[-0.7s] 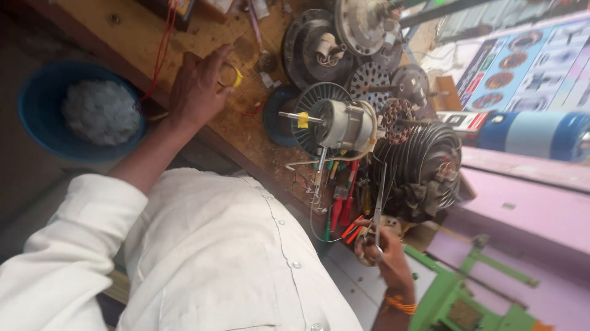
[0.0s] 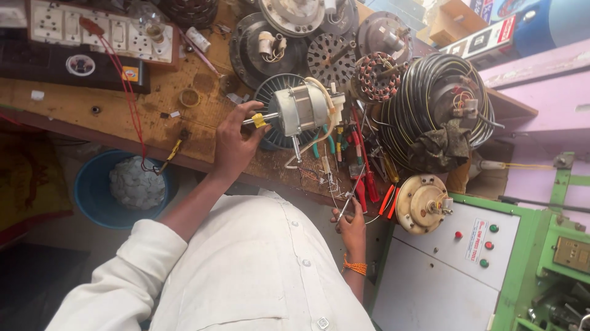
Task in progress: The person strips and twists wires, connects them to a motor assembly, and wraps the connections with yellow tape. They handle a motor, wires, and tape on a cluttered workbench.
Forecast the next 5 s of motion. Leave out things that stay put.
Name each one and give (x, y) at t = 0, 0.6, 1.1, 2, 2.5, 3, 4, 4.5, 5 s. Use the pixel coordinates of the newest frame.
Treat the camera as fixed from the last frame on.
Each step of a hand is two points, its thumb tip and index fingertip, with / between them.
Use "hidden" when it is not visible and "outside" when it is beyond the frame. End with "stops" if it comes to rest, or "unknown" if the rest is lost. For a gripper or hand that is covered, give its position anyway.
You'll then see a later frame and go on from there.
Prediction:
white fan motor with cable: (301, 109) (287, 115) (273, 116) (306, 116) (302, 116) (312, 114) (307, 107) (295, 107) (299, 101)
steel scissors: (348, 200) (326, 183) (326, 172) (330, 165) (339, 167) (361, 169) stops
left hand: (268, 127)/(261, 104) (252, 129)/(255, 123) (241, 125)/(235, 127) (251, 124)/(251, 132) (247, 114)/(248, 128) (264, 121)/(262, 117) (332, 131)/(332, 118) (311, 123)/(308, 100) (316, 149)/(323, 112)
right hand: (332, 210)/(350, 197) (321, 206)/(331, 188) (303, 186)/(315, 179) (321, 182)/(329, 170) (337, 180)/(342, 173) (293, 174)/(303, 154) (398, 113)/(396, 109) (327, 148)/(329, 140) (332, 130)/(332, 127)

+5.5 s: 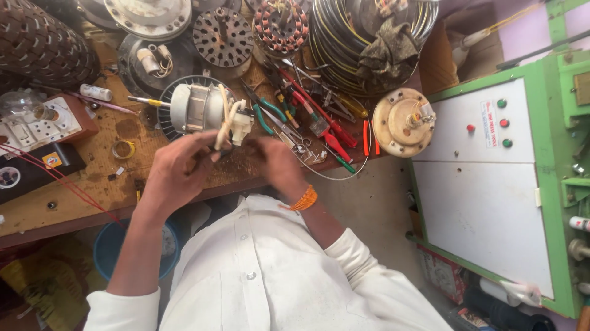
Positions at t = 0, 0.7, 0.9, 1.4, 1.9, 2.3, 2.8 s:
white fan motor with cable: (200, 109) (218, 112) (228, 110) (198, 134) (189, 130) (244, 115) outside
left hand: (218, 157)/(221, 135) (223, 173)/(226, 160) (226, 165)/(232, 159) (194, 180)/(194, 174) (176, 192)/(177, 185) (152, 197)/(156, 191) (151, 212)/(153, 206)
right hand: (257, 150)/(251, 140) (298, 112)/(294, 107) (290, 118)/(286, 114) (232, 175)/(226, 134) (199, 164)/(149, 116) (238, 128)/(244, 87) outside

